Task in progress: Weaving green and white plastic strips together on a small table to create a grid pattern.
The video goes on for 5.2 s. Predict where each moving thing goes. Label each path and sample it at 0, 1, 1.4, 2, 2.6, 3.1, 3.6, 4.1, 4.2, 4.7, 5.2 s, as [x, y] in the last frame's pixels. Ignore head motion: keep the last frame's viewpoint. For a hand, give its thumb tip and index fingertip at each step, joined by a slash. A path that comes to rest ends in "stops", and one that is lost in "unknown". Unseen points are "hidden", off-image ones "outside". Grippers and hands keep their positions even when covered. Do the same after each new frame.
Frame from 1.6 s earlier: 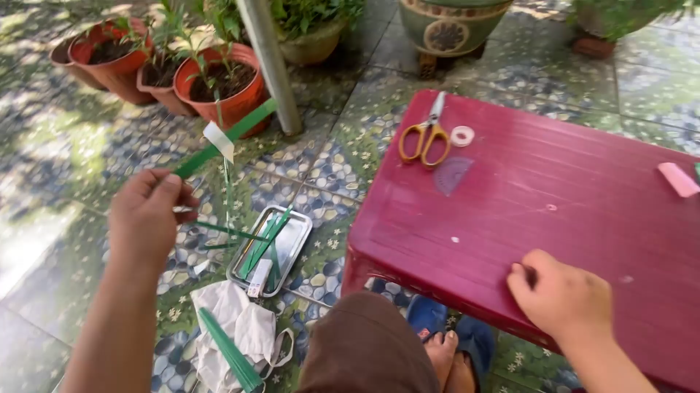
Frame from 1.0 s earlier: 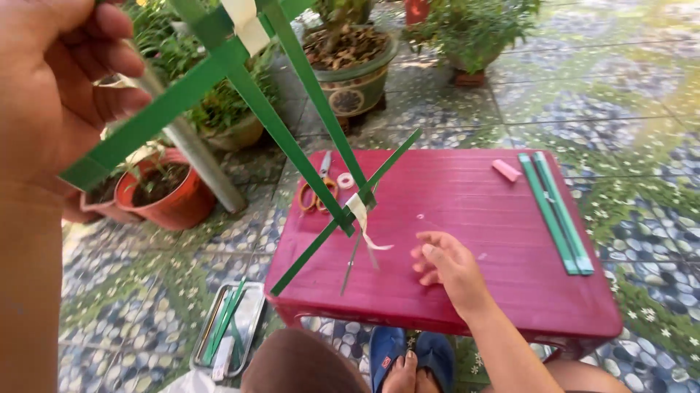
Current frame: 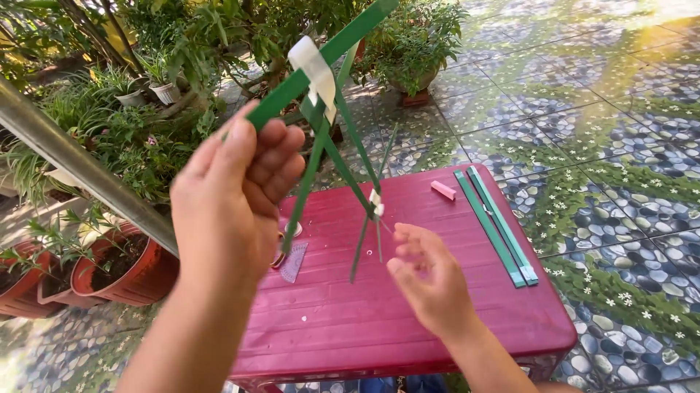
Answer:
woven green and white strip frame: [352, 162] [341, 243] [348, 71] [355, 236] [362, 250] [369, 243] [371, 244] [371, 245] [370, 245] [368, 242] [368, 238]
left hand: [241, 132]/[257, 109] [266, 276]/[280, 256] [252, 271]/[261, 260] [263, 270]/[269, 259] [326, 292]/[333, 280] [358, 308]/[364, 288] [369, 312]/[375, 293] [368, 310]/[375, 294] [368, 311]/[375, 294] [381, 322]/[373, 287] [381, 315]/[375, 279]
right hand: [391, 261]/[394, 231] [321, 165]/[338, 152] [345, 56]/[350, 46] [364, 277]/[361, 272] [404, 317]/[393, 314] [406, 307]/[402, 300] [402, 309]/[393, 294] [402, 312]/[393, 299] [401, 313]/[392, 300] [397, 310]/[390, 293] [401, 303]/[392, 284]

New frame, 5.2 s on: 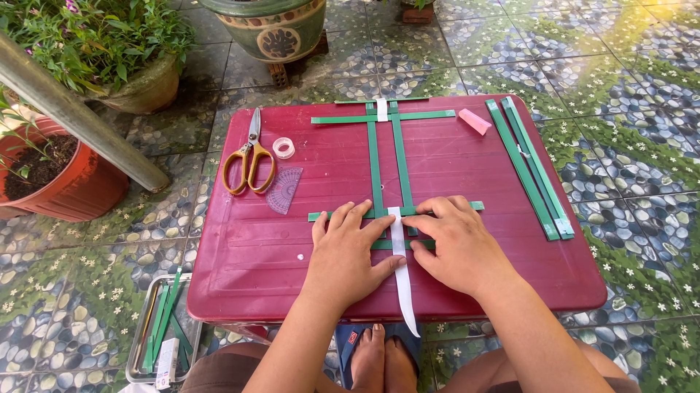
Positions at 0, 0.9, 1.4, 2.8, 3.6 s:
right hand: [416, 246]/[407, 224] [416, 242]/[410, 221] [417, 240]/[411, 221] [417, 255]/[404, 251] [414, 258]/[409, 258]

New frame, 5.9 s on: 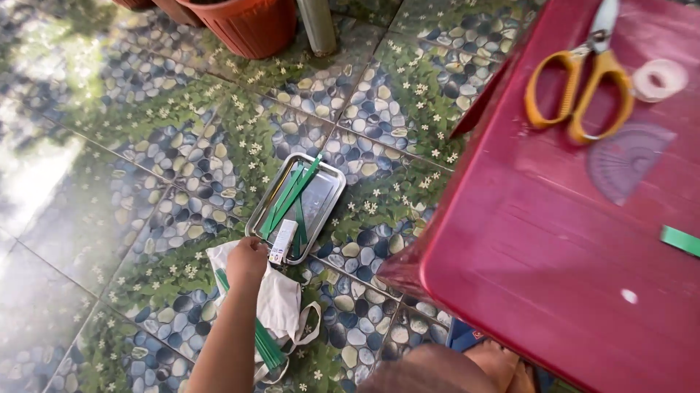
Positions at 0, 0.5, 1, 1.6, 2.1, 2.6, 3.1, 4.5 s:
woven green and white strip frame: [680, 240] [680, 240] [680, 240] [680, 240] [680, 240] [680, 240] [680, 240] outside
short green plastic strip: hidden [265, 231] [250, 209] outside [664, 196] [614, 208] hidden hidden
left hand: [266, 248]/[261, 244] [267, 239]/[261, 235] [259, 227]/[255, 231] outside [675, 180]/[664, 172] [673, 177]/[653, 110] outside/[696, 161] [678, 229]/[652, 225]

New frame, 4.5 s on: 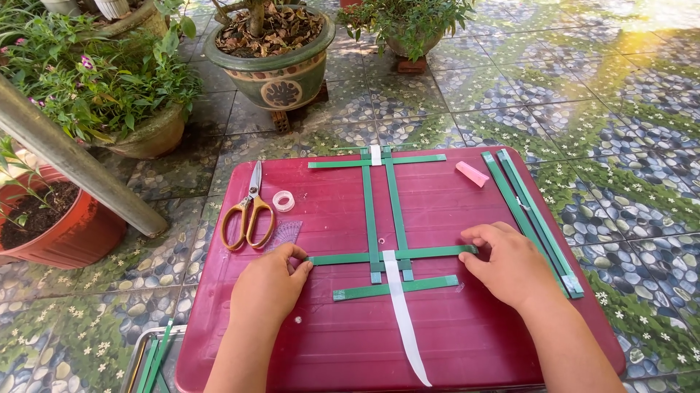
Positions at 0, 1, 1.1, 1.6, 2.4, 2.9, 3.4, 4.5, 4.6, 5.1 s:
clear plastic protractor: [285, 234] [285, 234] [285, 234] [285, 234] [285, 234] [285, 234] [291, 239] [284, 254] stops
left hand: [307, 263]/[305, 266] [333, 290]/[331, 273] [336, 290]/[333, 274] [334, 286]/[334, 270] [300, 267]/[313, 227] [281, 251]/[277, 241] [293, 259]/[283, 249] [296, 264]/[265, 257] [288, 269]/[264, 262] [292, 254]/[286, 246]
right hand: [467, 255]/[462, 240] [448, 272]/[444, 271] [448, 272]/[445, 273] [449, 270]/[446, 271] [444, 260]/[443, 259] stops

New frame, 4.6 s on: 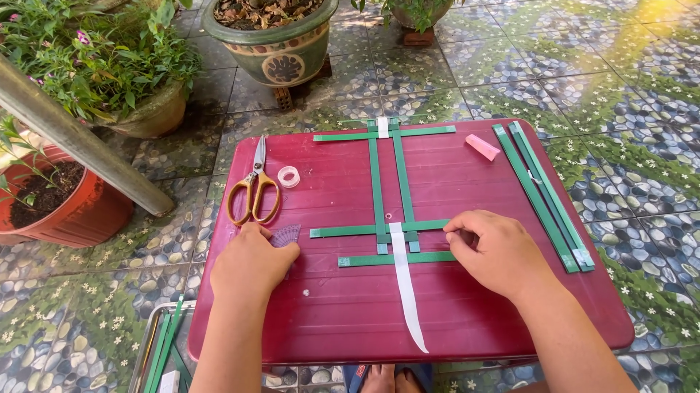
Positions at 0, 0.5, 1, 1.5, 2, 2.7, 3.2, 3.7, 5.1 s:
short green plastic strip: hidden hidden hidden [333, 266] [325, 256] [349, 260] [344, 279] hidden hidden
clear plastic protractor: [285, 239] [287, 239] [375, 253] [423, 235] [459, 244] [474, 273] [445, 291] [426, 289] [406, 231]
left hand: [291, 250]/[266, 242] [294, 234]/[288, 227] [377, 252]/[375, 245] [329, 243]/[347, 215] [329, 222]/[343, 209] [338, 226]/[344, 225] [335, 235]/[355, 235] [422, 287]/[403, 296] [412, 291]/[388, 241]
right hand: [452, 235]/[449, 234] [450, 236]/[448, 236] [397, 273]/[394, 259] [447, 237]/[435, 223] [483, 234]/[459, 234] [467, 241]/[447, 237] [443, 253]/[438, 233] [416, 252]/[410, 242] [417, 236]/[417, 222]

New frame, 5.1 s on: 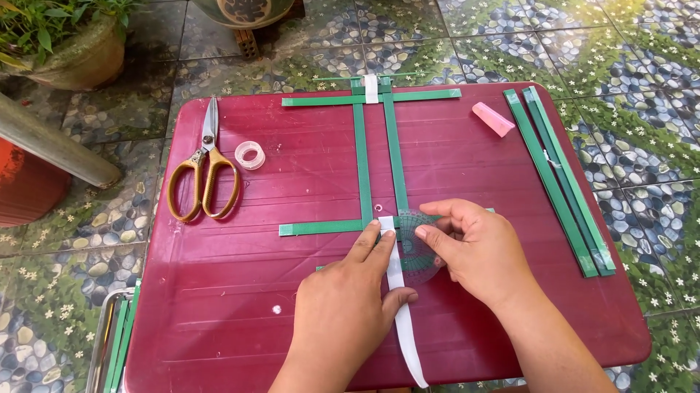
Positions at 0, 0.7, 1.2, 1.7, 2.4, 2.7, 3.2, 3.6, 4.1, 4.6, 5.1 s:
clear plastic protractor: [419, 240] [416, 239] [416, 235] [417, 237] [417, 236] [418, 236] [418, 234] [485, 228] [505, 221] stops
left hand: [414, 297]/[386, 236] [413, 298]/[386, 236] [413, 296]/[388, 236] [415, 295]/[389, 235] [415, 293]/[389, 234] [415, 293]/[390, 234] [414, 291]/[390, 232] [397, 274]/[375, 221] [310, 267]/[335, 238] [315, 244]/[344, 239] [402, 309]/[391, 247]
right hand: [421, 231]/[420, 211] [417, 225]/[415, 207] [416, 217]/[418, 201] [418, 220]/[420, 203] [416, 220]/[417, 205] [417, 220]/[418, 205] [417, 218]/[419, 202] [498, 200]/[487, 190] [489, 224]/[482, 210] [464, 240]/[457, 228] [494, 231]/[516, 206]

